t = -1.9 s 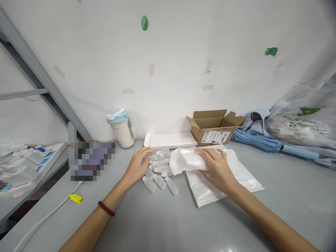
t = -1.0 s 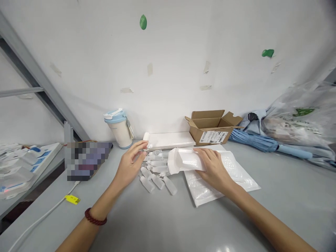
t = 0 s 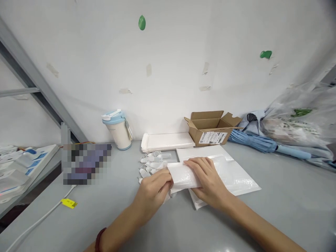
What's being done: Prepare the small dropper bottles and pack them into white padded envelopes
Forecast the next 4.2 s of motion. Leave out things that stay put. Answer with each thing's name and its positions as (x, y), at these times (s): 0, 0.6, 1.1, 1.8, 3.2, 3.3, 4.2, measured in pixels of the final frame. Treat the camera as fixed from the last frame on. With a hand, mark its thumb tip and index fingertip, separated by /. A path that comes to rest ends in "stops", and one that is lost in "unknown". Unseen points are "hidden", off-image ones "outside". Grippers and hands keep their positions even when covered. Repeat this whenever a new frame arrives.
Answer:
white padded envelope: (202, 172) (198, 169) (197, 175) (198, 174) (217, 154) (216, 147) (209, 156)
left hand: (167, 179)/(174, 188) (161, 168)/(163, 160) (175, 180)/(168, 185) (172, 174)/(171, 182) (185, 160)/(183, 169) (187, 154)/(186, 159) (164, 146)/(166, 149)
right hand: (194, 178)/(183, 165) (197, 173)/(187, 158) (195, 183)/(183, 167) (194, 180)/(180, 172) (199, 161)/(201, 151) (199, 158)/(200, 147) (212, 162)/(190, 153)

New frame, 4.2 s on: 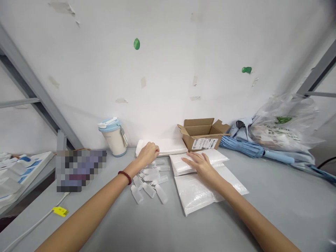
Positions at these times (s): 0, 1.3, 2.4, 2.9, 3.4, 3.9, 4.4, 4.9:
white padded envelope: (163, 146) (158, 157) (160, 157) (180, 163) (183, 175) (187, 180) (192, 174) (192, 176)
small translucent dropper bottle: hidden hidden hidden hidden hidden hidden (139, 168) (153, 171)
left hand: (157, 152)/(160, 155) (146, 169)/(151, 165) (154, 176)/(155, 159) (152, 173)/(153, 165) (159, 175)/(161, 178) (158, 173)/(153, 192) (132, 169)/(136, 170) (148, 173)/(155, 174)
right hand: (203, 168)/(182, 159) (188, 169)/(180, 158) (180, 180)/(182, 157) (194, 173)/(178, 162) (175, 192)/(169, 167) (182, 189)/(172, 170) (183, 177)/(178, 162) (181, 180)/(176, 165)

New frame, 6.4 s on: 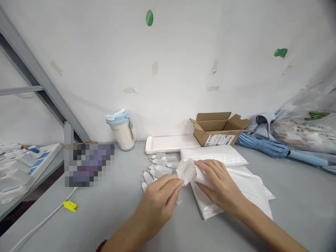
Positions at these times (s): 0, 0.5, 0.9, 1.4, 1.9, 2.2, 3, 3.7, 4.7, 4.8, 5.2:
white padded envelope: (223, 182) (224, 188) (224, 187) (224, 186) (223, 185) (223, 186) (221, 189) (208, 189) stops
small translucent dropper bottle: hidden hidden (160, 174) (160, 175) (176, 178) (184, 184) hidden hidden hidden hidden hidden
left hand: (175, 184)/(186, 181) (179, 189)/(190, 185) (153, 169)/(154, 162) (156, 168)/(156, 164) (169, 176)/(168, 175) (180, 187)/(181, 187) (185, 196)/(187, 205) (186, 191)/(178, 191) (191, 204)/(182, 195) (193, 217)/(185, 196) (189, 198)/(181, 199)
right hand: (200, 179)/(193, 164) (199, 189)/(189, 174) (198, 185)/(192, 168) (198, 188)/(191, 167) (201, 189)/(191, 167) (200, 192)/(189, 171) (204, 201)/(192, 179) (203, 196)/(189, 174) (202, 197)/(186, 178) (200, 197)/(186, 178) (200, 197)/(183, 179)

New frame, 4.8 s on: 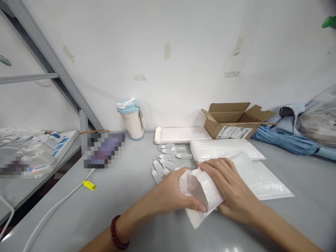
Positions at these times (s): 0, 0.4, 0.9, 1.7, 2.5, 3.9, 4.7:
white padded envelope: (219, 182) (225, 183) (227, 185) (226, 183) (226, 185) (263, 182) (273, 185)
left hand: (204, 206)/(196, 186) (200, 188)/(192, 189) (200, 181)/(194, 186) (201, 183)/(198, 174) (198, 183)/(195, 180) (207, 188)/(201, 171) (173, 138)/(173, 141)
right hand: (211, 189)/(198, 168) (211, 188)/(195, 170) (213, 190)/(195, 167) (211, 185)/(194, 173) (206, 191)/(190, 176) (209, 163)/(208, 162) (219, 159)/(217, 156)

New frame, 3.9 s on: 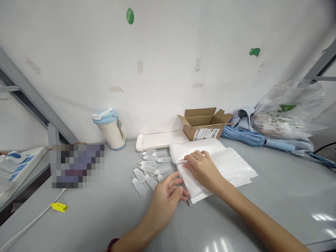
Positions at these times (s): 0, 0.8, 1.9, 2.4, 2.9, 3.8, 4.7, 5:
white padded envelope: (162, 140) (165, 139) (183, 154) (189, 164) (200, 170) (213, 168) (208, 171) (209, 166)
small translucent dropper bottle: hidden hidden hidden hidden hidden (141, 173) (172, 169) hidden
left hand: (183, 186)/(180, 172) (154, 144)/(155, 146) (167, 174)/(177, 168) (149, 158)/(149, 150) (172, 178)/(171, 185) (133, 172)/(140, 172) (166, 172)/(174, 170) (153, 166)/(157, 165)
right hand: (186, 163)/(185, 162) (193, 158)/(192, 156) (187, 163)/(183, 148) (188, 173)/(180, 155) (187, 185)/(172, 158) (190, 172)/(182, 153) (187, 176)/(177, 160) (189, 167)/(185, 151)

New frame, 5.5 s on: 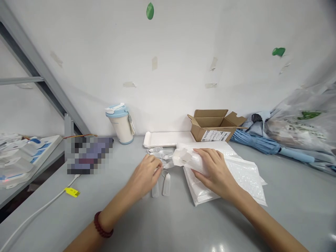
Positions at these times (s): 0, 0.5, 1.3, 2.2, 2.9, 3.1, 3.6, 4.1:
white padded envelope: (218, 169) (218, 169) (217, 175) (212, 177) (194, 170) (193, 178) (208, 152) (208, 148)
small translucent dropper bottle: (168, 165) (160, 166) (175, 171) hidden hidden hidden hidden hidden
left hand: (161, 166)/(163, 171) (150, 154)/(151, 157) (167, 169)/(171, 175) (171, 164)/(172, 161) (171, 168)/(172, 168) (180, 180)/(179, 172) (157, 158)/(155, 162) (158, 173)/(155, 179)
right hand: (197, 168)/(193, 152) (196, 170)/(191, 154) (194, 175)/(186, 161) (196, 183)/(187, 164) (203, 173)/(192, 151) (201, 176)/(187, 159) (216, 158)/(208, 141) (218, 154)/(219, 136)

